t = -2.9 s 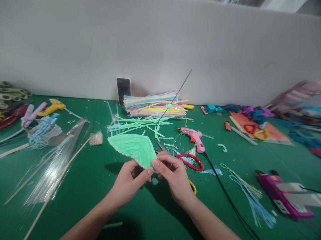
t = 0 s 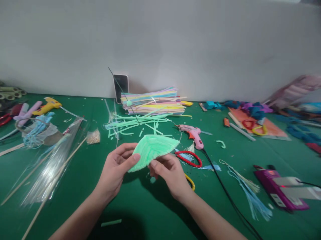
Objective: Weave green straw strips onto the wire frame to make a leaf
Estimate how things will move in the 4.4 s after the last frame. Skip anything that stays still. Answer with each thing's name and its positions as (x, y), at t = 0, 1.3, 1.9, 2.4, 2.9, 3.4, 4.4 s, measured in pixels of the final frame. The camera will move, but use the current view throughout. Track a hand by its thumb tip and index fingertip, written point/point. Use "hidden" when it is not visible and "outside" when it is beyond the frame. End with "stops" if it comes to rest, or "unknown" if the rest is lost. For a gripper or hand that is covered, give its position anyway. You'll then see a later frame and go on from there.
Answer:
left hand: (141, 154)/(140, 146) (146, 159)/(145, 153) (145, 158)/(144, 154) (142, 157)/(141, 153) (142, 156)/(140, 153) (142, 155)/(140, 154) (145, 157)/(143, 157)
right hand: (150, 160)/(150, 165) (152, 158)/(156, 160) (150, 159)/(153, 162) (148, 162)/(151, 164) (145, 166)/(145, 166) (145, 164)/(148, 166) (147, 166)/(154, 168)

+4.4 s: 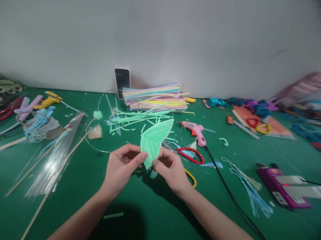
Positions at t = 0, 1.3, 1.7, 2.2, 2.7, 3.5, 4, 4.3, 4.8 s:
green woven leaf on wire frame: (153, 140) (148, 135) (148, 137) (148, 136) (154, 138) (164, 143) (160, 151) (160, 154) (158, 146)
left hand: (147, 153)/(145, 153) (144, 150)/(141, 150) (145, 150)/(142, 150) (144, 149)/(140, 150) (148, 151)/(145, 153) (144, 154)/(151, 142) (144, 149)/(140, 139) (143, 150)/(144, 149) (142, 151)/(145, 142)
right hand: (150, 162)/(156, 164) (146, 162)/(149, 163) (146, 163)/(152, 165) (144, 163)/(150, 166) (157, 148)/(158, 152) (155, 152)/(163, 154) (149, 157)/(149, 146) (147, 159)/(147, 154) (157, 148)/(157, 154)

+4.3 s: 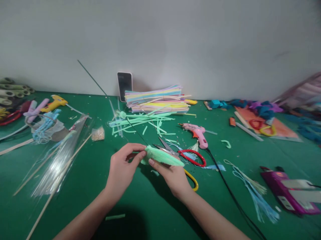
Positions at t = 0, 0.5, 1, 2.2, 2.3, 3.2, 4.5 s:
green woven leaf on wire frame: (161, 156) (159, 148) (165, 146) (157, 155) (157, 155) (166, 138) (157, 153)
left hand: (144, 151)/(146, 150) (143, 153)/(147, 144) (156, 161)/(156, 143) (141, 153)/(148, 153) (139, 154)/(149, 151) (135, 138)/(145, 142) (151, 153)/(156, 149)
right hand: (149, 160)/(149, 156) (159, 150)/(158, 156) (158, 149)/(158, 147) (150, 160)/(145, 153) (153, 157)/(153, 142) (176, 137)/(172, 133) (164, 149)/(161, 146)

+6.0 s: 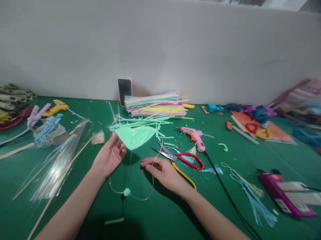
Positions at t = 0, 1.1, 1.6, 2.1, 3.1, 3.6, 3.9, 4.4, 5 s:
green woven leaf on wire frame: (134, 137) (138, 139) (138, 139) (138, 139) (137, 139) (137, 139) (141, 144) (138, 140) (149, 151)
scissors with red and yellow handles: (178, 160) (178, 160) (178, 160) (178, 160) (178, 160) (181, 157) (185, 161) (185, 157) (185, 157)
left hand: (116, 135)/(120, 134) (121, 136)/(122, 138) (120, 137)/(122, 137) (120, 137)/(123, 138) (119, 137)/(123, 137) (120, 136)/(123, 136) (125, 139)/(127, 140) (119, 136)/(123, 139) (131, 145)/(125, 157)
right hand: (146, 164)/(142, 165) (155, 168)/(155, 171) (155, 170)/(154, 172) (155, 169)/(156, 168) (166, 167)/(165, 174) (161, 161)/(160, 162) (173, 149)/(170, 152) (160, 153)/(161, 156) (187, 146)/(184, 144)

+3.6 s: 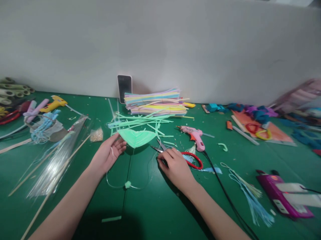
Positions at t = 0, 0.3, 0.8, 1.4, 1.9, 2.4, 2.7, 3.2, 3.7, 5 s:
green woven leaf on wire frame: (136, 137) (140, 142) (137, 139) (148, 149) (148, 149) (148, 149) (148, 149) (148, 149) (148, 149) (143, 144)
long green fuzzy strip: hidden hidden hidden hidden hidden (138, 122) (142, 118) (186, 175) (191, 148) (167, 157)
left hand: (118, 135)/(122, 134) (124, 137)/(126, 139) (118, 134)/(122, 137) (130, 144)/(123, 155) (124, 137)/(128, 133) (104, 126)/(110, 123) (103, 121)/(109, 117) (131, 144)/(132, 142) (124, 142)/(124, 142) (133, 148)/(134, 149)
right hand: (160, 160)/(159, 161) (173, 149)/(170, 151) (159, 152)/(160, 155) (186, 145)/(183, 143) (180, 145)/(179, 144) (177, 146)/(174, 145) (174, 148)/(171, 146) (168, 154)/(164, 139) (186, 145)/(185, 149) (165, 156)/(165, 161)

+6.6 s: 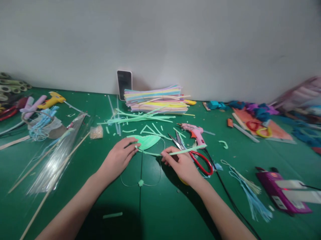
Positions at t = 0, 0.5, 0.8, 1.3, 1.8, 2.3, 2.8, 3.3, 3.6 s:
long green fuzzy strip: (165, 155) (167, 152) (161, 156) (156, 158) (156, 150) (148, 145) stops
left hand: (136, 149)/(141, 145) (137, 148)/(139, 150) (140, 149)/(141, 153) (138, 149)/(143, 148) (140, 150)/(142, 144) (139, 145)/(140, 145) (143, 147)/(145, 147) (141, 145)/(143, 145) (142, 146)/(142, 146)
right hand: (162, 153)/(162, 157) (166, 153)/(165, 152) (160, 156)/(159, 158) (157, 158)/(151, 159) (156, 151)/(151, 151) (148, 150)/(146, 148) (147, 153)/(144, 148) (143, 152)/(143, 145) (145, 144)/(142, 145)

